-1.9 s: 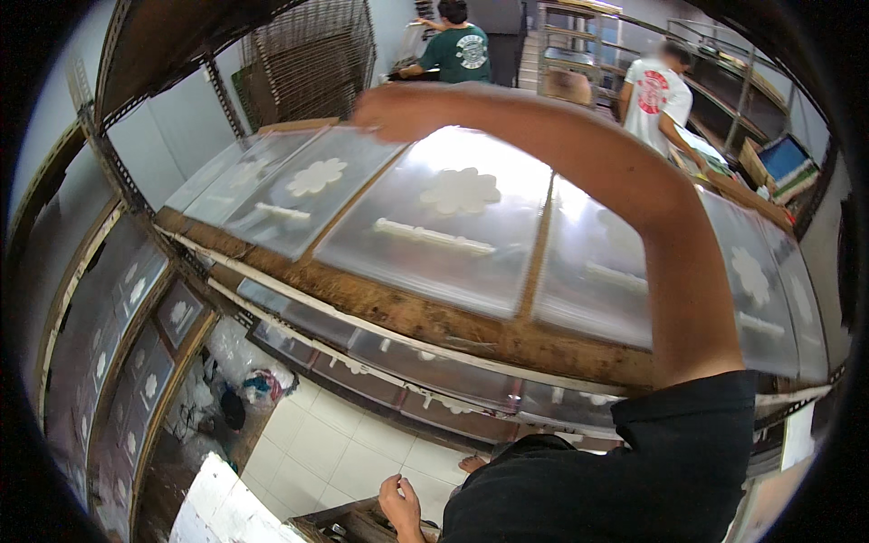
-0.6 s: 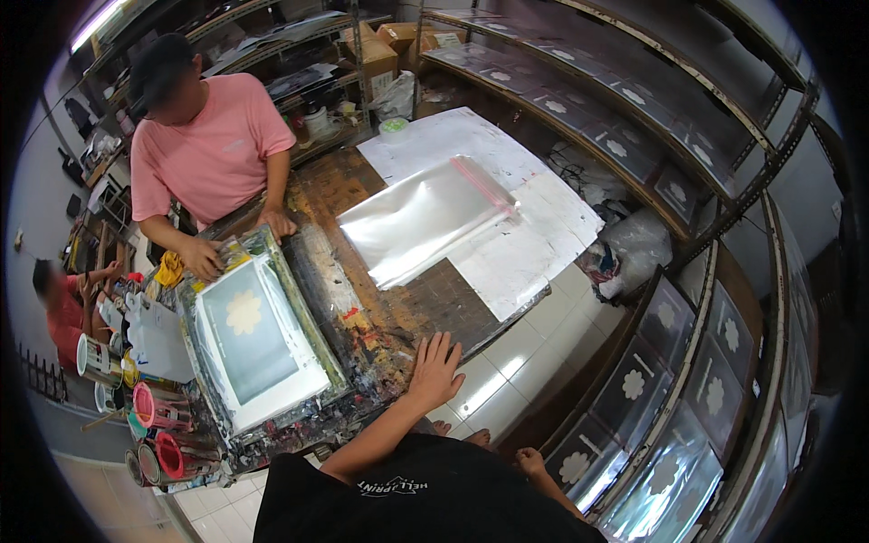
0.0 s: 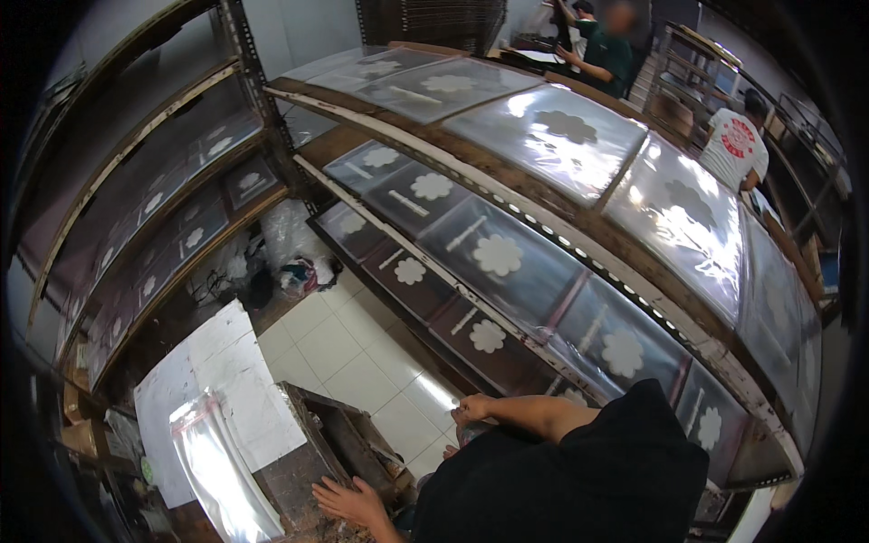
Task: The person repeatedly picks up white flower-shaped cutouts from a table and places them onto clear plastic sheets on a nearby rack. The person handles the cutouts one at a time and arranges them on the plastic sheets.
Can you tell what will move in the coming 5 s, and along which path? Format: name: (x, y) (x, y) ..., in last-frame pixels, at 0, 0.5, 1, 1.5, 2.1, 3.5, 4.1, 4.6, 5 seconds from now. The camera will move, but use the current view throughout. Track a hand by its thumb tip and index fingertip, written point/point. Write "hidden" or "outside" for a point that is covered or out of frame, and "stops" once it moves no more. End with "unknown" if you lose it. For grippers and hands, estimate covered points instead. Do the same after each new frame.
clear plastic sheet with white flower: hidden hidden outside (302, 526) (347, 416) (644, 232) (646, 226) (648, 227) (679, 221)
left hand: (353, 482)/(321, 480) (361, 477)/(332, 475) (290, 481)/(260, 483) (320, 462)/(313, 460) (411, 417)/(383, 401) (440, 479)/(443, 481) (451, 477)/(453, 479) (440, 474)/(444, 477) (424, 450)/(425, 452)
right hand: (460, 413)/(462, 411) (471, 409)/(470, 408) (443, 396)/(441, 395) (387, 417)/(385, 419) (338, 387)/(331, 389) (702, 162)/(692, 157) (697, 162)/(687, 159) (696, 165)/(688, 166) (636, 93)/(628, 89)

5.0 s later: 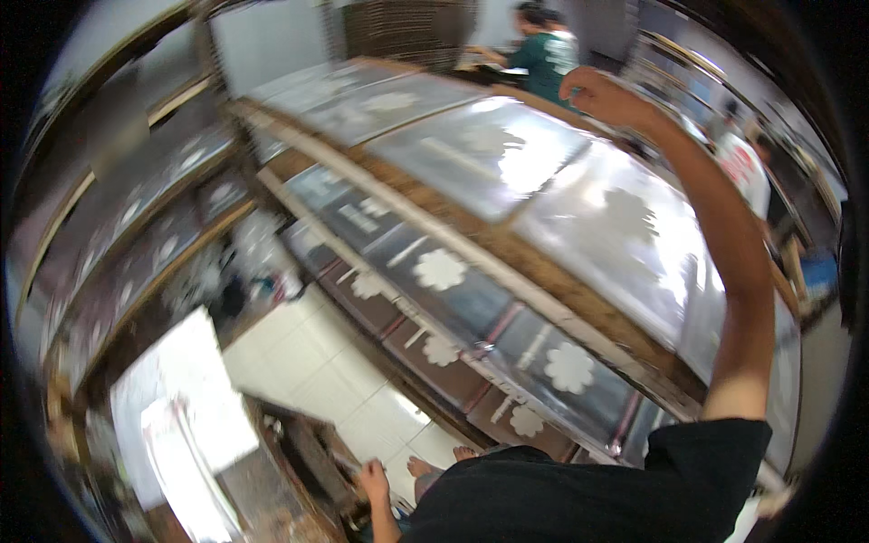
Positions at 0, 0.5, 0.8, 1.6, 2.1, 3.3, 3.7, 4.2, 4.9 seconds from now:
clear plastic sheet with white flower: hidden hidden hidden outside outside (510, 447) (709, 376) (698, 330) (694, 322)
left hand: (376, 460)/(378, 462) (324, 462)/(317, 457) (296, 490)/(276, 490) (267, 493)/(249, 494) (253, 485)/(235, 487) (457, 495)/(444, 466) (439, 433)/(436, 424) (423, 499)/(426, 503) (433, 488)/(436, 490)
right hand: (574, 103)/(566, 100) (214, 403)/(193, 405) (285, 391)/(288, 393) (356, 380)/(358, 382) (421, 390)/(426, 390) (584, 432)/(558, 423) (794, 270)/(785, 257) (733, 251)/(726, 244) (727, 243)/(720, 239)

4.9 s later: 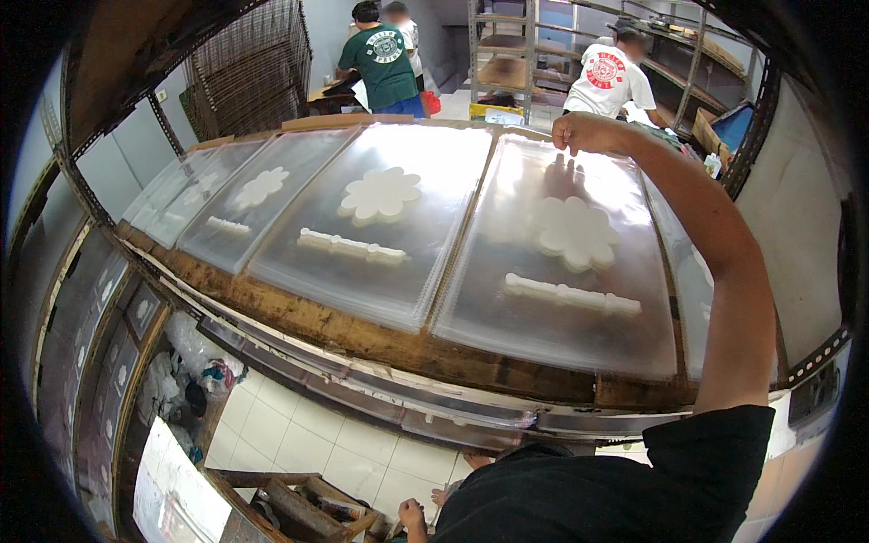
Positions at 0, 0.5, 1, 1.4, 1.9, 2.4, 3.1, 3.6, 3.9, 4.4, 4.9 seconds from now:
clear plastic sheet with white flower: hidden hidden hidden hidden hidden hidden outside outside outside (280, 489) (490, 487)
left hand: (411, 498)/(415, 500) (412, 506)/(416, 510) (407, 506)/(412, 510) (369, 498)/(373, 498) (323, 517)/(321, 512) outside outside (244, 533)/(231, 537) (253, 507)/(241, 502) (341, 491)/(314, 475) (310, 462)/(304, 450)
right hand: (572, 148)/(561, 148) (561, 141)/(550, 143) (558, 146)/(552, 144) (391, 97)/(384, 95) (154, 475)/(143, 471) (385, 436)/(390, 436) (307, 438)/(310, 437) (353, 414)/(357, 412) (267, 444)/(271, 450) (287, 448)/(278, 448) (664, 428)/(613, 408)

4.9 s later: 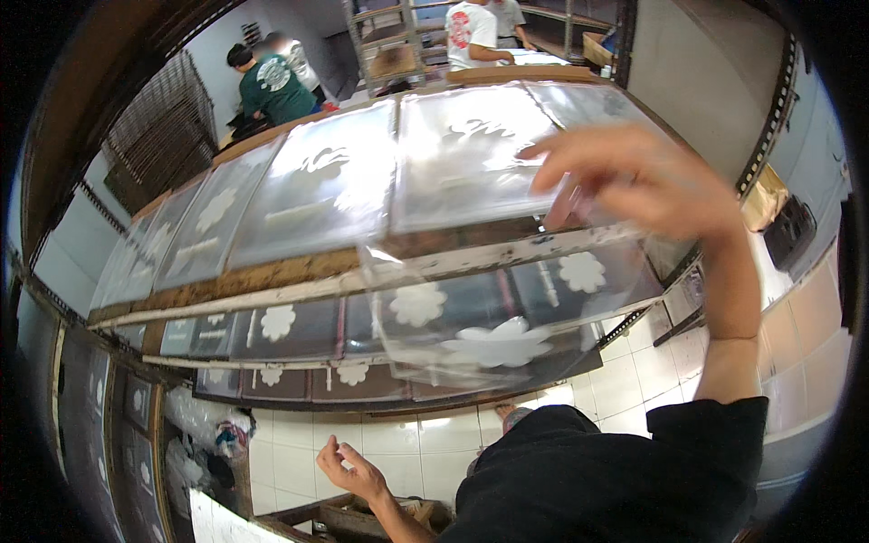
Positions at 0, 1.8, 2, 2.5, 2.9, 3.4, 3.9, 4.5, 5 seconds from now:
clear plastic sheet with white flower: (496, 319) (620, 142) stops
left hand: (342, 445)/(332, 438) (471, 459)/(475, 461) (458, 450)/(455, 450) (402, 502)/(394, 502) (381, 541)/outside (381, 537)/outside outside outside (327, 504)/(311, 506)
right hand: (601, 198)/(547, 192) (527, 41)/(522, 41) (378, 72)/(368, 72) (215, 515)/(210, 519) (366, 458)/(373, 455) (384, 405)/(388, 401) (367, 438)/(368, 438) (372, 410)/(376, 409) (294, 494)/(299, 503)

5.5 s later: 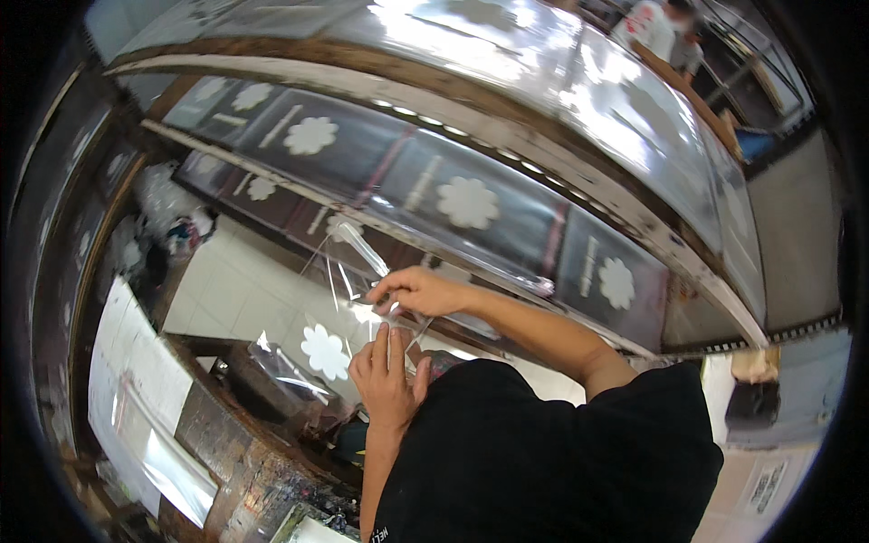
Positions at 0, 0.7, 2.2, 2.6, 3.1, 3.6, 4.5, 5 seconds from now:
clear plastic sheet with white flower: (330, 342) hidden (614, 206) (618, 205) (644, 197) hidden hidden hidden
clear plastic sheet with white flower: hidden hidden hidden hidden hidden hidden (247, 491) (237, 435)
left hand: (421, 360)/(393, 331) (447, 377)/(436, 367) (475, 401)/(469, 396) (471, 403)/(465, 396) (467, 399)/(461, 393) (370, 408)/(356, 403) (215, 425)/(200, 435) (249, 375)/(230, 364)
right hand: (396, 298)/(372, 298) (659, 231)/(654, 223) (658, 230)/(661, 223) (647, 244)/(649, 236) (667, 207)/(668, 196) (409, 276)/(399, 278) (335, 305)/(333, 306) (263, 315)/(260, 326)

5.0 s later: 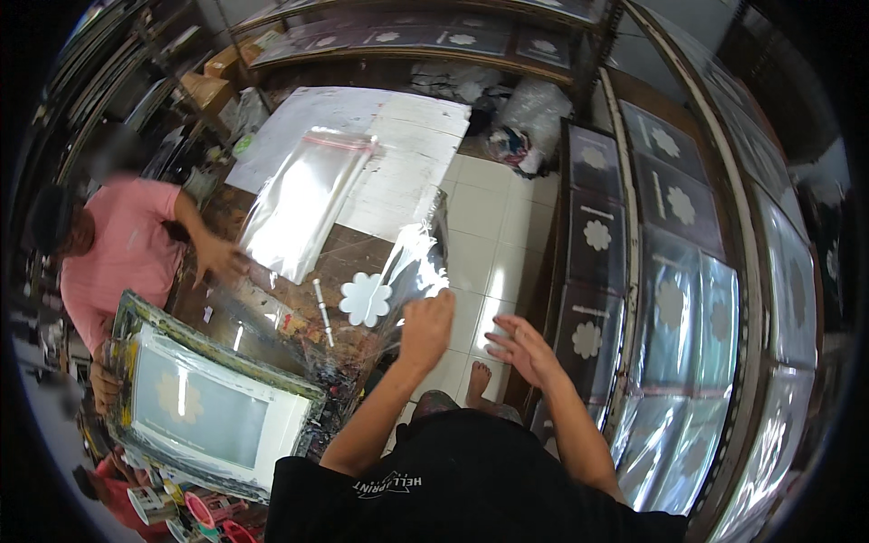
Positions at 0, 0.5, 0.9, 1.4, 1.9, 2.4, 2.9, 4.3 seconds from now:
clear plastic sheet with white flower: (367, 299) (503, 367) (590, 501) outside outside outside outside hidden
left hand: (446, 319)/(451, 297) (504, 466)/(529, 446) (508, 438)/(524, 422) (467, 435)/(471, 429) (435, 420)/(436, 414) (427, 420)/(427, 416) (446, 427)/(447, 419) (425, 373)/(416, 358)
right hand: (516, 329)/(499, 320) (563, 410)/(562, 391) outside outside outside outside outside (522, 359)/(517, 355)

